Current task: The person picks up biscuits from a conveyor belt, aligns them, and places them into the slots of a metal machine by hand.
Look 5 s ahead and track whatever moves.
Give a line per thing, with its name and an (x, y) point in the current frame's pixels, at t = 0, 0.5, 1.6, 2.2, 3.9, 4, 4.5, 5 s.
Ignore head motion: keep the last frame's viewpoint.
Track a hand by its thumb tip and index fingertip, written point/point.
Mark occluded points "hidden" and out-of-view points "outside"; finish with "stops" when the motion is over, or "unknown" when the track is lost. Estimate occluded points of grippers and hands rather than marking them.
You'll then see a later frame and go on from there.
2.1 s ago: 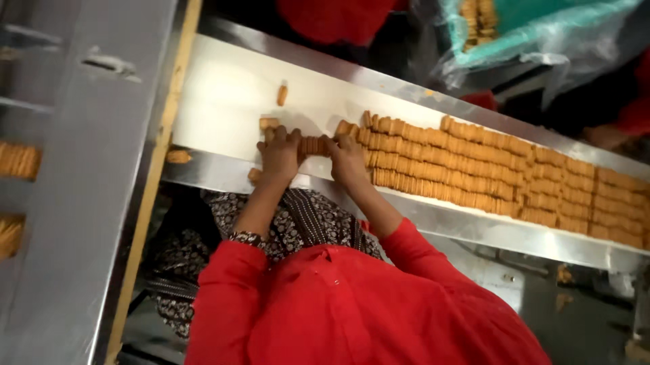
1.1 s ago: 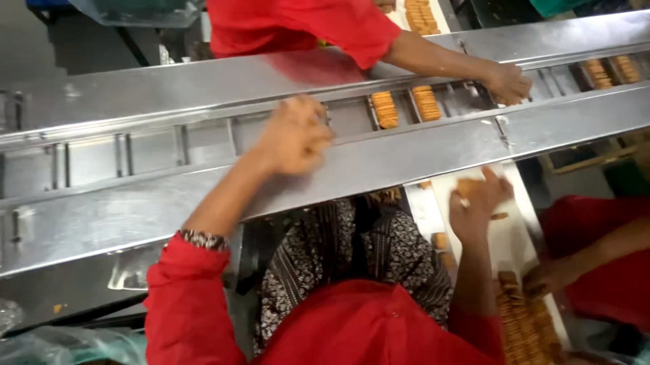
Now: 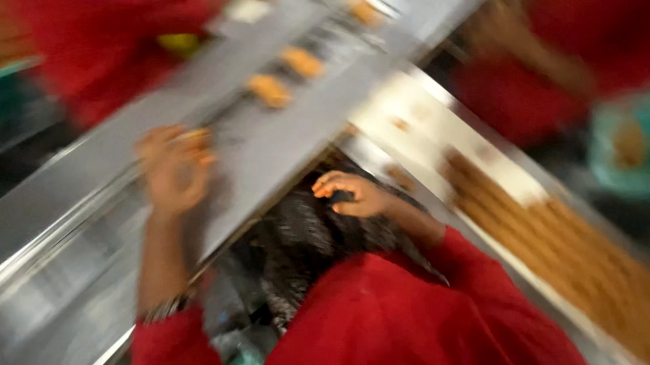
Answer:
stack of biscuits: hidden (435, 181) (413, 190) (165, 260) (157, 219) hidden hidden hidden
stack of biscuits: hidden (461, 197) (435, 199) (352, 172) hidden hidden hidden hidden
stack of biscuits: hidden hidden hidden hidden (425, 151) (425, 151) (408, 154) (389, 159)
stack of biscuits: hidden hidden hidden hidden (454, 169) (454, 169) (431, 167) (406, 165)
left hand: (206, 155)/(190, 140) (423, 204)/(418, 170) (413, 203)/(420, 182) (178, 273)/(172, 241) (263, 236)/(268, 217) (323, 214)/(333, 198) (390, 166)/(395, 140) (387, 171)/(392, 150)
right hand: (336, 207)/(327, 192) (466, 223)/(470, 203) (425, 206)/(438, 194) (346, 185)/(348, 149) (397, 203)/(400, 186) (421, 199)/(433, 178) (440, 190)/(438, 169) (391, 172)/(405, 159)

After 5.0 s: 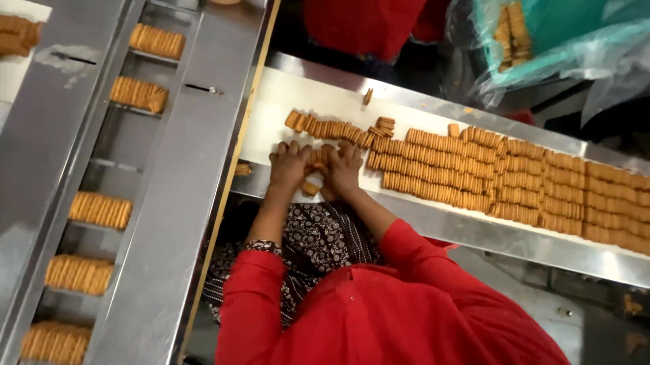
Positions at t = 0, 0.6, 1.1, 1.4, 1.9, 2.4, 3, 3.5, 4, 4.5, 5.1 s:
stack of biscuits: (308, 158) (216, 265) (58, 330) (47, 342) hidden hidden hidden hidden hidden hidden hidden
stack of biscuits: (327, 156) (241, 188) (98, 240) (68, 284) hidden hidden hidden hidden hidden hidden hidden
stack of biscuits: hidden hidden hidden hidden (361, 166) (354, 165) (343, 173) (113, 304) (80, 321) hidden hidden
stack of biscuits: hidden hidden hidden hidden (396, 177) (387, 170) (329, 186) (256, 205) (54, 314) hidden hidden
stack of biscuits: hidden hidden hidden hidden hidden hidden hidden hidden hidden (330, 152) (323, 170)
stack of biscuits: hidden hidden hidden hidden hidden hidden hidden hidden hidden (361, 162) (347, 172)
left hand: (312, 169)/(309, 147) (222, 272)/(230, 245) (86, 327)/(76, 303) (87, 334)/(43, 304) (219, 263)/(221, 251) (359, 186)/(357, 159) (348, 182)/(341, 162) (138, 315)/(119, 291) (93, 329)/(73, 309) (277, 298)/(284, 269) (331, 185)/(319, 156)
right hand: (318, 167)/(326, 149) (312, 169)/(324, 150) (141, 229)/(88, 224) (124, 264)/(35, 261) (340, 210)/(336, 194) (389, 187)/(384, 169) (357, 185)/(369, 168) (269, 213)/(256, 180) (110, 289)/(15, 287) (327, 183)/(331, 167) (352, 178)/(349, 165)

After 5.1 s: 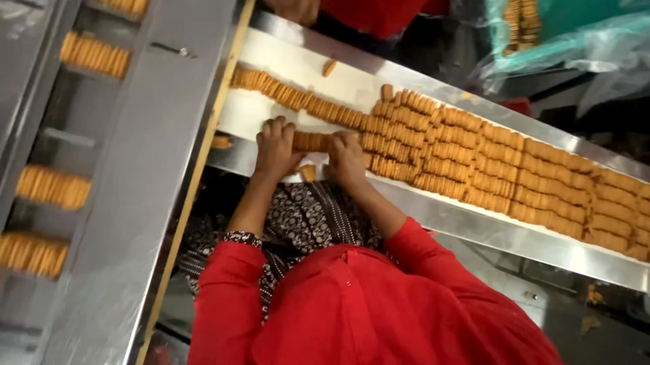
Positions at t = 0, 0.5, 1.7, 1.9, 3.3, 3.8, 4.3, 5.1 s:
stack of biscuits: (300, 141) (282, 144) (255, 236) (178, 316) (114, 168) hidden hidden hidden
stack of biscuits: (324, 143) (302, 144) (294, 145) (237, 148) (131, 121) hidden hidden hidden
left hand: (308, 156)/(296, 125) (291, 155)/(283, 139) (249, 255)/(256, 238) (149, 354)/(157, 331) (46, 300)/(5, 283) (14, 323)/(4, 323) (64, 306)/(63, 309) (317, 172)/(301, 141)
right hand: (329, 150)/(326, 136) (296, 149)/(302, 131) (283, 148)/(301, 123) (228, 165)/(237, 130) (125, 101)/(107, 103) (138, 161)/(122, 156) (167, 100)/(152, 95) (379, 198)/(377, 188)

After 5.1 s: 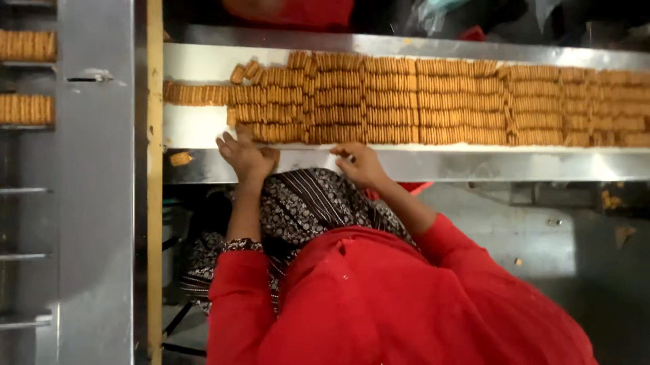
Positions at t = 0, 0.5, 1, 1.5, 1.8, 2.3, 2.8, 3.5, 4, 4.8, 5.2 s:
stack of biscuits: (259, 132) (260, 135) (252, 135) (246, 145) (246, 145) (227, 154) (164, 201) (62, 276) hidden hidden hidden
stack of biscuits: (289, 134) (287, 134) (283, 134) (270, 142) (265, 140) (192, 175) (62, 237) (25, 219) (25, 219) hidden hidden
stack of biscuits: hidden hidden hidden hidden hidden hidden hidden hidden (289, 151) (282, 161) (266, 165)
stack of biscuits: hidden hidden hidden hidden hidden hidden hidden hidden (327, 153) (309, 157) (302, 152)
left hand: (269, 153)/(242, 125) (274, 150)/(264, 123) (287, 150)/(278, 129) (261, 154)/(248, 130) (254, 158)/(245, 131) (241, 153)/(233, 146) (51, 321)/(38, 306) (60, 278)/(19, 261) unknown
right hand: (336, 163)/(332, 153) (295, 153)/(291, 146) (291, 155)/(283, 146) (286, 149)/(282, 136) (259, 145)/(265, 123) (260, 142)/(272, 117) (88, 252)/(12, 253) (205, 226)/(171, 217) (344, 187)/(336, 174) (315, 163)/(313, 143) (299, 160)/(302, 142)

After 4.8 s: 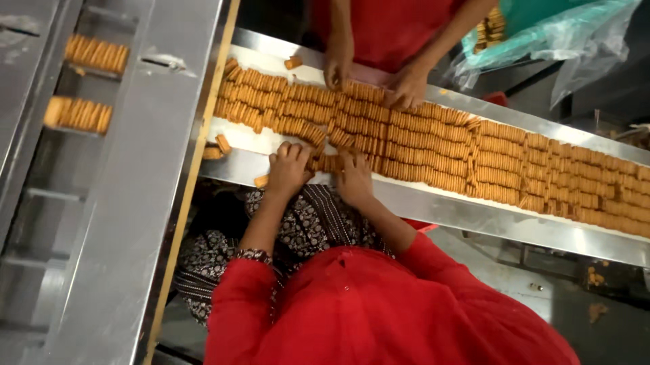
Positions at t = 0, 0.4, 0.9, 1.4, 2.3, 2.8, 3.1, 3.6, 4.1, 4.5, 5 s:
stack of biscuits: (307, 160) (293, 160) (114, 287) (58, 313) hidden hidden hidden hidden hidden hidden hidden
stack of biscuits: (331, 163) (324, 159) (289, 140) (71, 250) hidden hidden hidden hidden hidden hidden hidden
stack of biscuits: hidden hidden hidden hidden (347, 163) (340, 165) (331, 170) (266, 210) (161, 275) (55, 315) (17, 329)
stack of biscuits: hidden hidden hidden hidden (380, 171) (371, 170) (355, 172) (340, 183) (312, 166) (89, 234) (51, 233)
left hand: (311, 175)/(308, 150) (301, 169)/(293, 151) (138, 283)/(127, 254) (83, 311)/(63, 277) (335, 177)/(338, 156) (332, 176)/(334, 159) (331, 186)/(329, 160) (332, 187)/(328, 171) (152, 316)/(145, 289) (43, 344)/(30, 330) (91, 352)/(56, 334)
right hand: (336, 170)/(338, 151) (320, 165)/(326, 150) (275, 153)/(283, 122) (109, 253)/(20, 244) (391, 191)/(391, 177) (385, 188)/(383, 168) (365, 187)/(363, 171) (338, 187)/(347, 170) (296, 193)/(293, 157) (94, 278)/(11, 271) (221, 214)/(201, 198)

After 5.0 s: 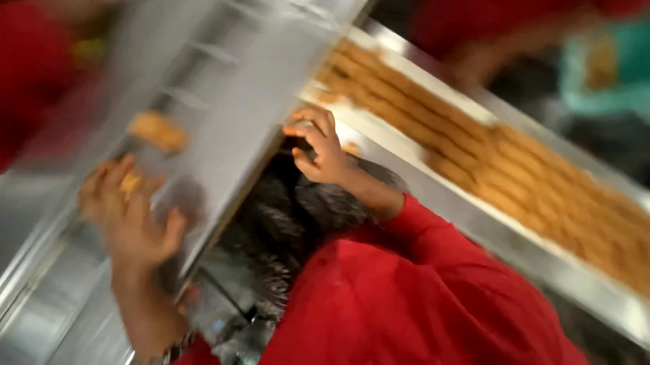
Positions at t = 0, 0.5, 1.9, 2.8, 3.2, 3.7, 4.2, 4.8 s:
stack of biscuits: (130, 182) (149, 180) hidden hidden hidden hidden hidden hidden
stack of biscuits: hidden (380, 128) (337, 164) (133, 226) (134, 204) hidden hidden hidden
stack of biscuits: hidden (411, 144) hidden (149, 180) (175, 158) hidden hidden hidden
left hand: (184, 210)/(168, 184) (378, 154)/(379, 117) (334, 160)/(340, 145) (142, 237)/(120, 203) (99, 240)/(51, 228) (377, 173)/(378, 143) (399, 171)/(404, 145) (411, 176)/(419, 159)
right hand: (300, 150)/(292, 128) (413, 173)/(419, 155) (361, 156)/(375, 145) (177, 195)/(122, 171) (238, 176)/(204, 132) (422, 194)/(427, 181) (421, 184)/(425, 173) (418, 181)/(421, 175)

